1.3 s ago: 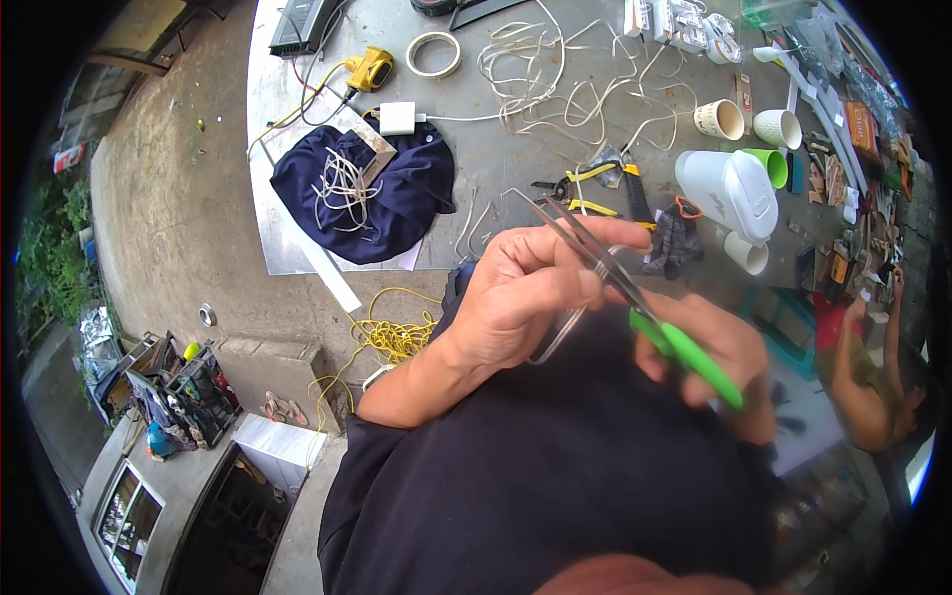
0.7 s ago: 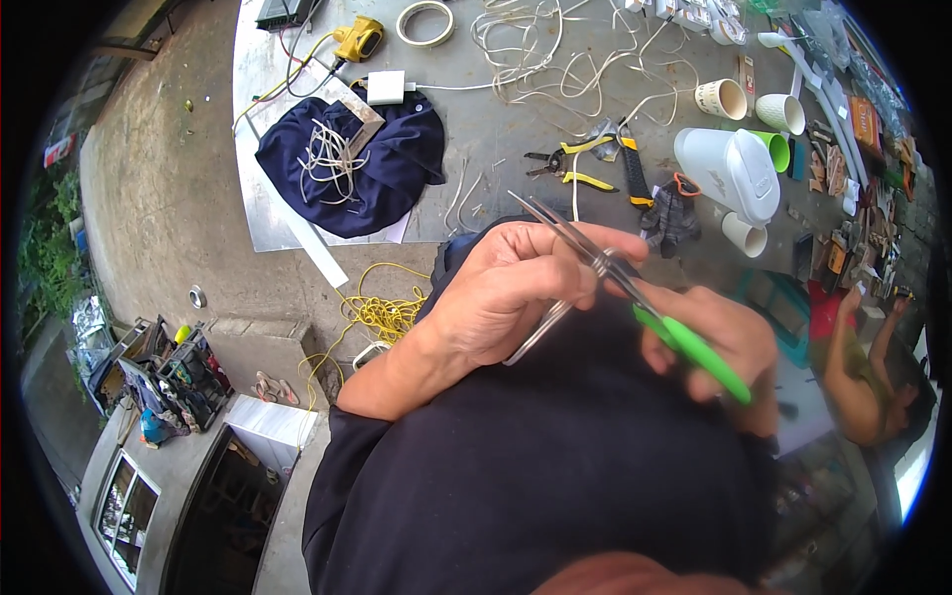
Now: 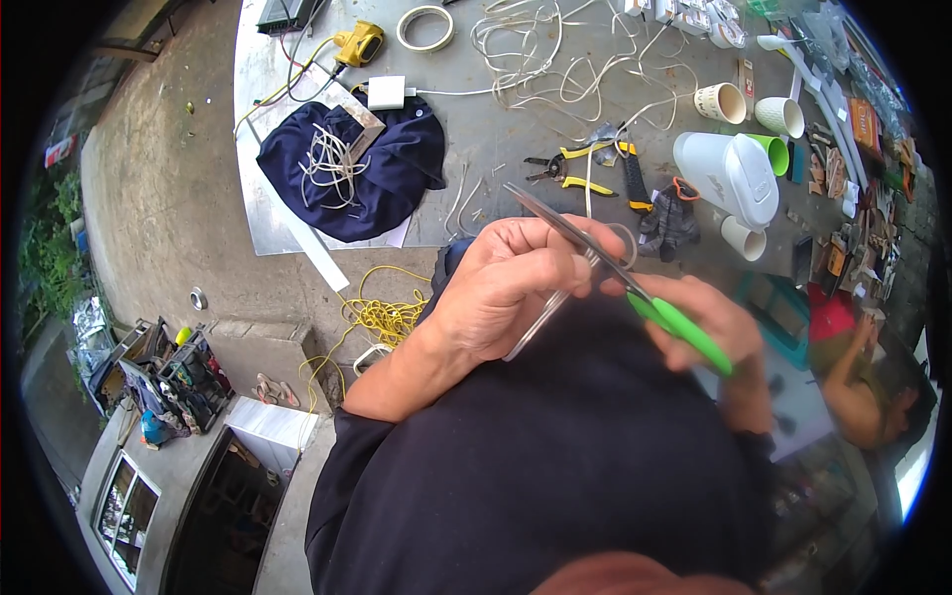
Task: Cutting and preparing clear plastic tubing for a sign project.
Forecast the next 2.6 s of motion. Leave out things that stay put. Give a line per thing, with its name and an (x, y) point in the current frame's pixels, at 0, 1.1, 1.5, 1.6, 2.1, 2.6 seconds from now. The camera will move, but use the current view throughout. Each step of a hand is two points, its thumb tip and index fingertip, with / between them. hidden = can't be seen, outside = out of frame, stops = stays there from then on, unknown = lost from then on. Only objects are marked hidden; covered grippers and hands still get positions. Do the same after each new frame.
green-handled scissors: (637, 295) (636, 171) (669, 107) (654, 99) (638, 99) (634, 96)
short piece of clear tubing: (543, 318) (523, 264) (490, 246) (493, 242) (483, 237) hidden
long tangled whitish tubing: (613, 137) (576, 141) (570, 135) (545, 134) stops
left hand: (577, 268)/(580, 295) (530, 192)/(544, 203) (485, 180)/(470, 172) (489, 181)/(453, 164) (475, 186)/(450, 172) (439, 173)/(434, 172)
right hand: (665, 387)/(608, 281) (593, 212)/(602, 151) (624, 125)/(634, 90) (615, 118)/(622, 86) (601, 125)/(608, 95) (599, 120)/(606, 91)

